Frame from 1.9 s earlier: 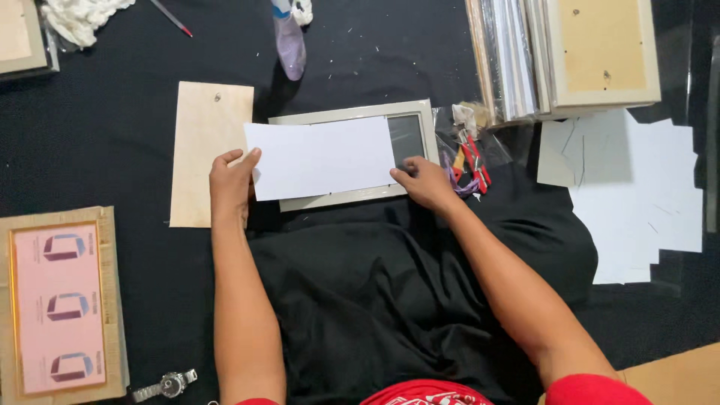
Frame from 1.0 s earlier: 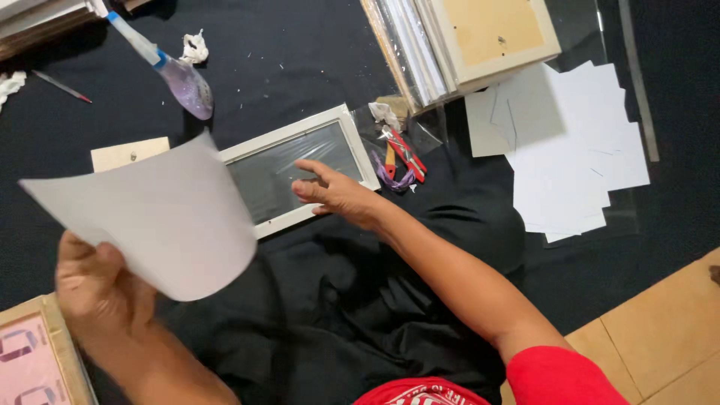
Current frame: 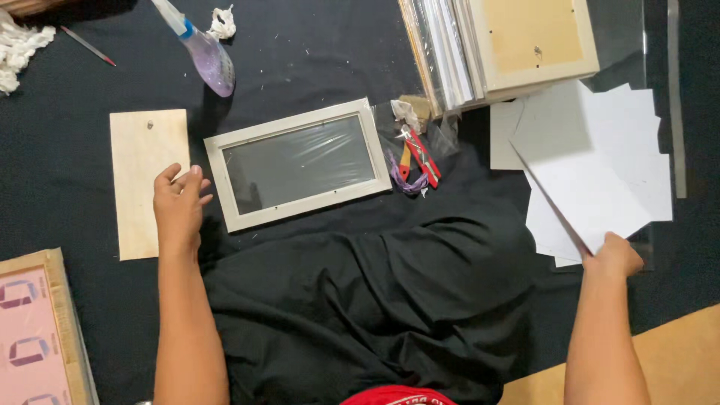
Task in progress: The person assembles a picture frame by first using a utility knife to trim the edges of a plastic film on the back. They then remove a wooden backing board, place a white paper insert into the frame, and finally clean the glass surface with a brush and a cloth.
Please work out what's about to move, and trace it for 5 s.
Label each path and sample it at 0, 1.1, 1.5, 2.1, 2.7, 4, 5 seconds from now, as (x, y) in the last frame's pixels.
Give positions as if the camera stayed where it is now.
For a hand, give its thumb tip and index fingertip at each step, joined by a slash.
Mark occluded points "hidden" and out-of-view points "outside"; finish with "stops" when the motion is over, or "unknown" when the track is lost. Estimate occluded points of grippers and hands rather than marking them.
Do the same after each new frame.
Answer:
white paper sheet: (579, 180) (557, 159) stops
paintbrush with red-tipped wooden handle: (409, 137) (409, 137) (393, 67) (311, 118) (256, 169) (291, 151) (245, 156)
left hand: (195, 166)/(181, 164) (193, 153)/(180, 157) (186, 151)/(179, 154) (302, 186)/(275, 149) (274, 156)/(284, 163) (212, 170)/(197, 154) (217, 166)/(187, 155)
right hand: (592, 237)/(619, 245) (409, 93)/(403, 100) (417, 38)/(407, 33) (358, 93)/(345, 95) (296, 217)/(292, 155) (308, 158)/(304, 153) (251, 175)/(251, 170)

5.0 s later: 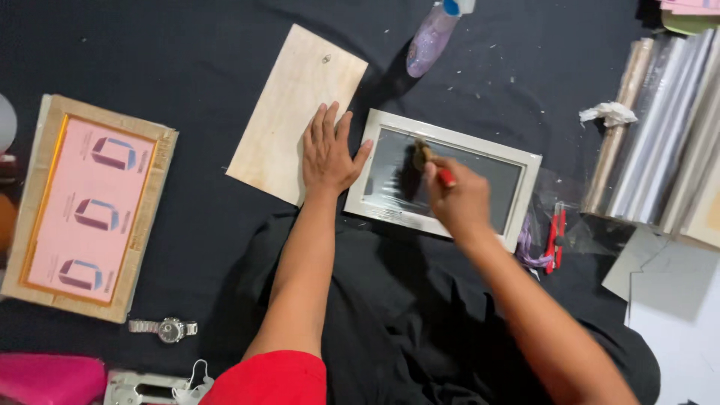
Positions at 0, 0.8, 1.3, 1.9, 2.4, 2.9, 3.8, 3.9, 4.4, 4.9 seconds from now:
paintbrush with red-tipped wooden handle: (432, 163) (395, 205) (437, 183) (410, 188) (397, 186) (479, 166) (455, 203) (408, 201) (415, 201) (422, 190)
left hand: (371, 141)/(348, 114) (375, 143)/(351, 116) (377, 142)/(353, 115) (368, 139)/(350, 113) (367, 138)/(348, 113) (369, 139)/(350, 114) (370, 138)/(351, 114) (371, 138)/(351, 114) (371, 139)/(352, 116) (376, 138)/(366, 124)
right hand: (416, 178)/(415, 172) (405, 215)/(401, 202) (442, 193)/(439, 188) (411, 189)/(412, 180) (402, 171)/(409, 181) (483, 163)/(480, 162) (450, 226)/(450, 208) (418, 214)/(412, 200) (424, 210)/(418, 202) (419, 202)/(416, 190)

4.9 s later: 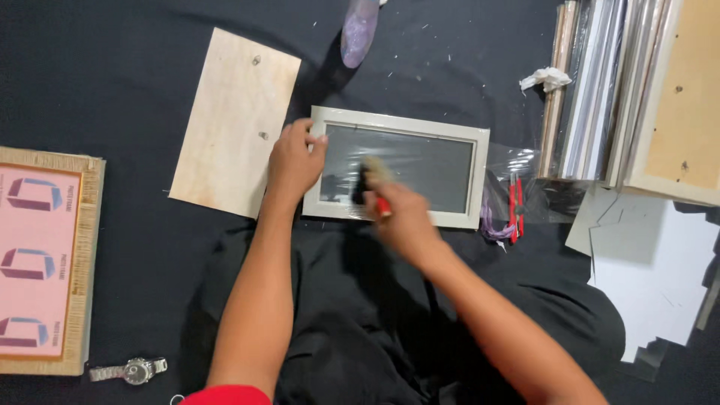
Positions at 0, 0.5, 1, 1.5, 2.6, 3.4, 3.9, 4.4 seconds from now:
paintbrush with red-tipped wooden handle: (378, 186) (430, 155) (468, 156) (338, 174) (435, 194) (362, 153) (478, 84) (449, 84)
left hand: (322, 139)/(311, 126) (315, 143)/(304, 131) (313, 141)/(301, 127) (312, 136)/(306, 125) (320, 136)/(304, 124) (308, 135)/(305, 124) (312, 134)/(306, 125) (311, 114)/(298, 102)
right hand: (375, 198)/(371, 186) (425, 152)/(424, 151) (467, 152)/(466, 155) (337, 193)/(339, 187) (429, 200)/(427, 204) (367, 155)/(365, 148) (458, 92)/(474, 84) (551, 94)/(555, 88)

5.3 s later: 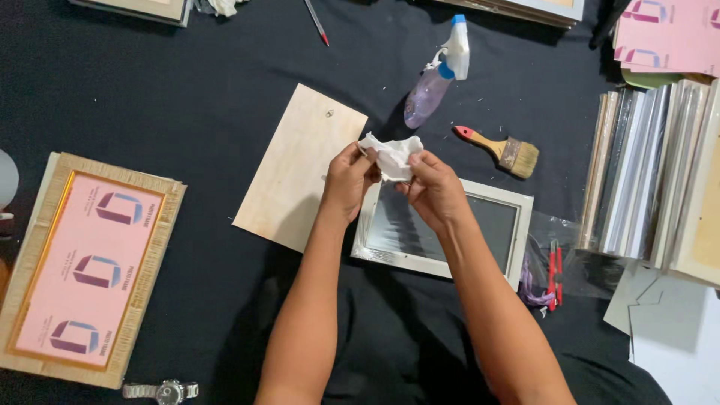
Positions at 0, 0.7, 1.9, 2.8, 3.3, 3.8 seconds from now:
small crumpled white wiping cloth: (393, 156) (384, 157) (477, 250) (465, 241) (500, 240) (393, 213)
left hand: (378, 151)/(378, 151) (375, 142)/(374, 147) (376, 203)/(356, 187) stops
right hand: (408, 157)/(406, 156) (389, 149)/(387, 148) (468, 259)/(473, 254) (461, 253)/(459, 253) (495, 245)/(493, 248) (395, 221)/(395, 224)

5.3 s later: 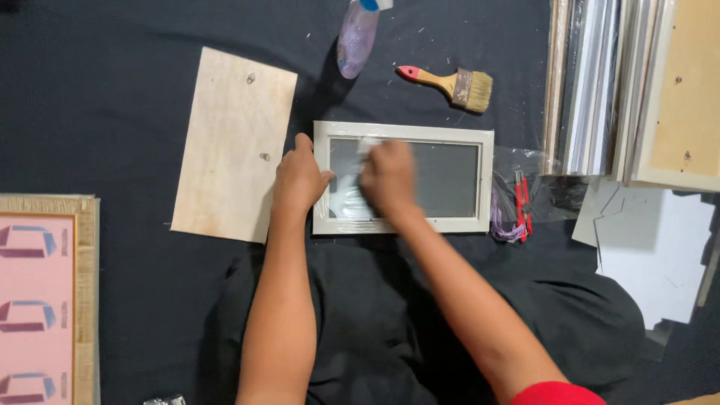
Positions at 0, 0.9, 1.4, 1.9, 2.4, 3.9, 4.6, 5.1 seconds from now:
small crumpled white wiping cloth: (369, 146) (454, 154) (372, 147) (363, 150) (337, 144) (454, 188) (408, 198) (382, 184)
left hand: (329, 175)/(308, 152) (329, 172)/(311, 137) stops
right hand: (374, 162)/(374, 163) (454, 150)/(457, 148) (385, 143)/(383, 147) (375, 142)/(375, 147) (341, 149)/(341, 150) (460, 182)/(463, 172) (409, 201)/(412, 195) (380, 206)/(380, 195)

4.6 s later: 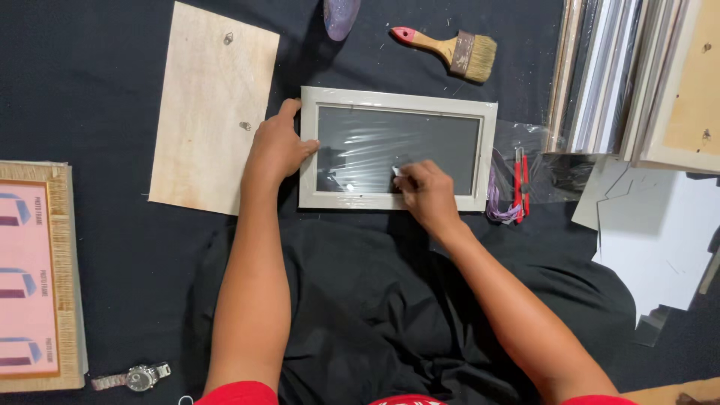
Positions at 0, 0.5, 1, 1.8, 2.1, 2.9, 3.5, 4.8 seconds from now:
small crumpled white wiping cloth: (398, 173) (372, 158) (466, 168) (428, 159) (330, 162) (360, 140) (320, 137) (349, 118)
left hand: (315, 144)/(298, 108) (312, 143)/(297, 108) (310, 144)/(296, 108) (310, 143)/(294, 109) (308, 144)/(291, 113) (306, 146)/(291, 113) (304, 144)/(289, 120) (308, 151)/(295, 122)
right hand: (400, 177)/(402, 170) (370, 182)/(369, 170) (463, 177)/(463, 175) (428, 173)/(427, 173) (335, 168)/(336, 175) (363, 147)/(363, 153) (322, 150)/(324, 152) (354, 119)/(354, 126)

